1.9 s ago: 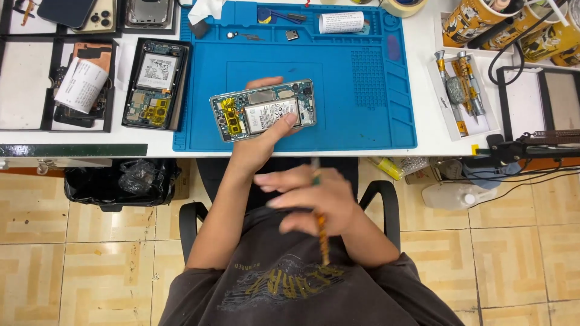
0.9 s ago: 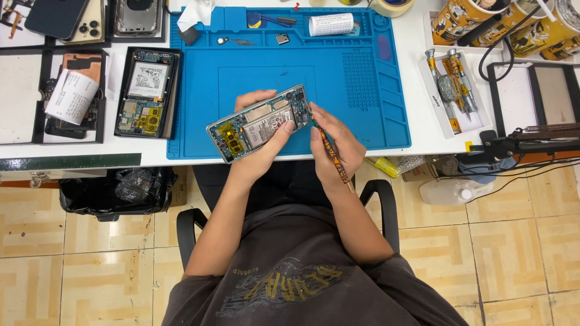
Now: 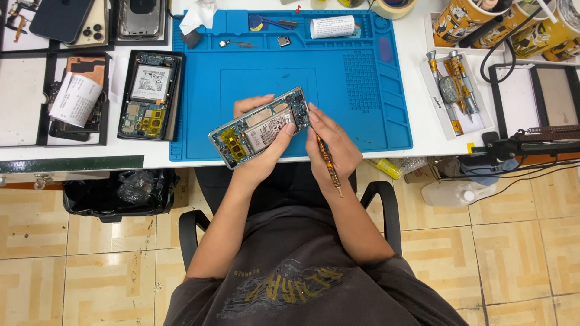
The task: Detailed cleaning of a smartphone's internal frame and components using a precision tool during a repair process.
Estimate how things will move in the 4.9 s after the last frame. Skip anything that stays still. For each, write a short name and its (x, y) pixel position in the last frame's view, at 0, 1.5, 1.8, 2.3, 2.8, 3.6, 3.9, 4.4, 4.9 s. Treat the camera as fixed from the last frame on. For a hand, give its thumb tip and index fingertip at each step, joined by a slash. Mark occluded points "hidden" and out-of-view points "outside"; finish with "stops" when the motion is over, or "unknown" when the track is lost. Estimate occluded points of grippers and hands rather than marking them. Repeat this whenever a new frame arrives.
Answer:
opened smartphone with silver frame and exposed battery: (260, 129) (270, 218) (267, 215) (267, 157) (265, 152) stops
precision blade tool wrapped in amber tape: (326, 158) (365, 231) (364, 225) (333, 164) (330, 165) stops
left hand: (289, 121)/(268, 99) (308, 211)/(269, 196) (306, 205)/(264, 193) (295, 148)/(272, 137) (292, 145)/(271, 133) stops
right hand: (311, 127)/(308, 117) (325, 204)/(332, 189) (320, 199)/(328, 183) (306, 137)/(307, 126) (305, 140)/(302, 130) (303, 137)/(297, 129) (301, 136)/(299, 126) stops

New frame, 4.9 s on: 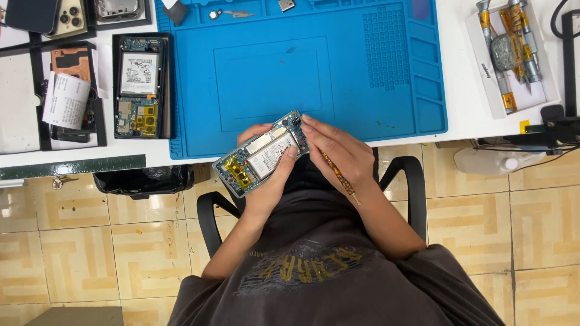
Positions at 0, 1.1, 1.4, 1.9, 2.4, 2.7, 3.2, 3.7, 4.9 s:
precision blade tool wrapped in amber tape: (335, 169) (336, 169) (335, 170) (342, 164) (357, 163) (355, 173) (367, 187) (365, 177) (338, 180)
right hand: (304, 131)/(299, 122) (301, 134)/(300, 120) (303, 137)/(298, 125) (303, 136)/(303, 122) (324, 141)/(326, 129) (320, 133)/(324, 122) (342, 159)/(339, 145) (325, 151)/(327, 139) (310, 147)/(304, 139)

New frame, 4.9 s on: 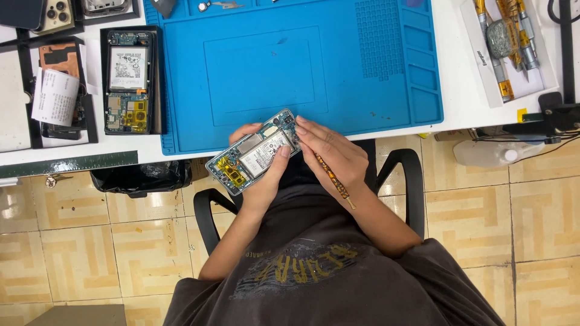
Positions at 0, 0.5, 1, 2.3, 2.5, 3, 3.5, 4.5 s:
precision blade tool wrapped in amber tape: (329, 173) (327, 172) (322, 169) (324, 163) (324, 165) (328, 166) (329, 165) (379, 137)
right hand: (300, 140)/(293, 131) (298, 138)/(291, 130) (295, 133)/(287, 123) (288, 130)/(287, 118) (289, 131)/(288, 117) (295, 132)/(291, 121) (295, 132)/(291, 121) (372, 112)/(332, 123)

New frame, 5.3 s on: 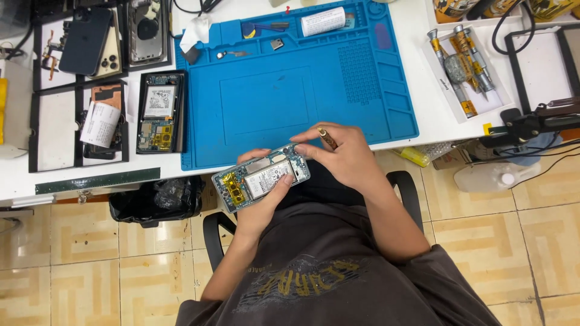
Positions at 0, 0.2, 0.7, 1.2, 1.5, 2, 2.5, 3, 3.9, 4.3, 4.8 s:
opened smartphone with silver frame and exposed battery: (261, 177) (263, 182) (259, 180) (238, 117) (229, 122) (229, 122) (234, 119) stops
precision blade tool wrapped in amber tape: (325, 137) (322, 141) (306, 148) (328, 194) (320, 118) outside (342, 34) (377, 113) (368, 103) (375, 103) (376, 30)
small needle-tip squeeze bottle with yellow band: hidden outside outside outside outside (314, 2) (325, 19) (368, 119) (363, 115) (365, 110) (356, 40)
left hand: (289, 173)/(267, 155) (293, 178)/(271, 159) (289, 177)/(267, 153) (268, 114)/(243, 89) (258, 118)/(234, 94) (258, 121)/(234, 94) (264, 116)/(238, 89) (263, 115)/(237, 90) (261, 113)/(235, 90) (261, 114)/(236, 90) (264, 116)/(241, 93)
right hand: (299, 148)/(296, 139) (298, 144)/(296, 142) (304, 144)/(306, 147) (279, 191)/(280, 199) (278, 103)/(259, 92) outside (338, 16)/outside (354, 124)/(370, 106) (347, 117)/(363, 108) (352, 111)/(366, 100) (347, 51)/(357, 33)

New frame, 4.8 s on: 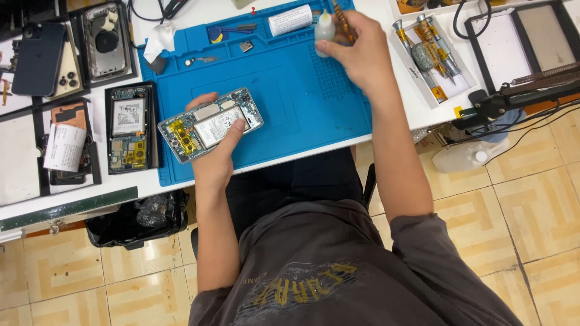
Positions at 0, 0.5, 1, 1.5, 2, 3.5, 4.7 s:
opened smartphone with silver frame and exposed battery: (210, 125) (213, 124) (218, 126) (234, 151) (239, 156) (235, 158) (231, 156)
precision blade tool wrapped in amber tape: (343, 23) (419, 98) (342, 124) (332, 126) (319, 143) (300, 160) (300, 159)
left hand: (240, 120)/(213, 99) (246, 118)/(217, 95) (250, 119)/(223, 96) (268, 145)/(236, 126) (265, 147)/(240, 140) (267, 147)/(244, 142) (262, 144)/(235, 137)
right hand: (317, 46)/(324, 27) (427, 81)/(384, 71) (320, 110)/(320, 101) (316, 113)/(309, 106) (302, 132)/(291, 119) (282, 143)/(268, 138) (281, 142)/(267, 133)

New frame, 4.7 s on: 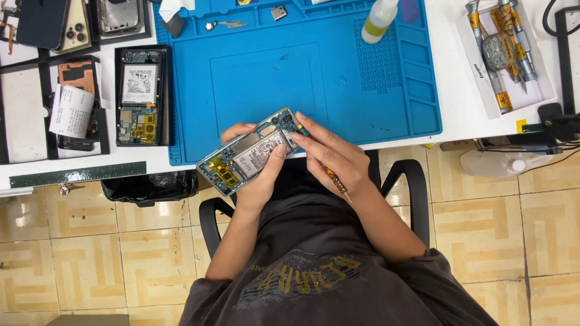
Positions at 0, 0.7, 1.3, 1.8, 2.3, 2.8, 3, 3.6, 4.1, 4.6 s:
precision blade tool wrapped in amber tape: (327, 168) (328, 162) (328, 166) (322, 170) (321, 165) (345, 149) (355, 142) (375, 160) (396, 131) (379, 113)
left hand: (284, 142)/(254, 131) (281, 141)/(250, 130) (284, 142)/(257, 132) (287, 144)/(260, 136) (283, 142)/(257, 136) (280, 145)/(255, 129) (283, 146)/(259, 130) (282, 137)/(251, 121) (284, 143)/(243, 110) (287, 146)/(273, 112)
right hand: (307, 145)/(293, 134) (311, 144)/(299, 139) (308, 147)/(294, 139) (307, 148)/(291, 141) (305, 138)/(288, 131) (319, 139)/(305, 135) (329, 138)/(313, 137) (353, 140)/(345, 127) (365, 125)/(362, 102) (353, 103)/(349, 86)

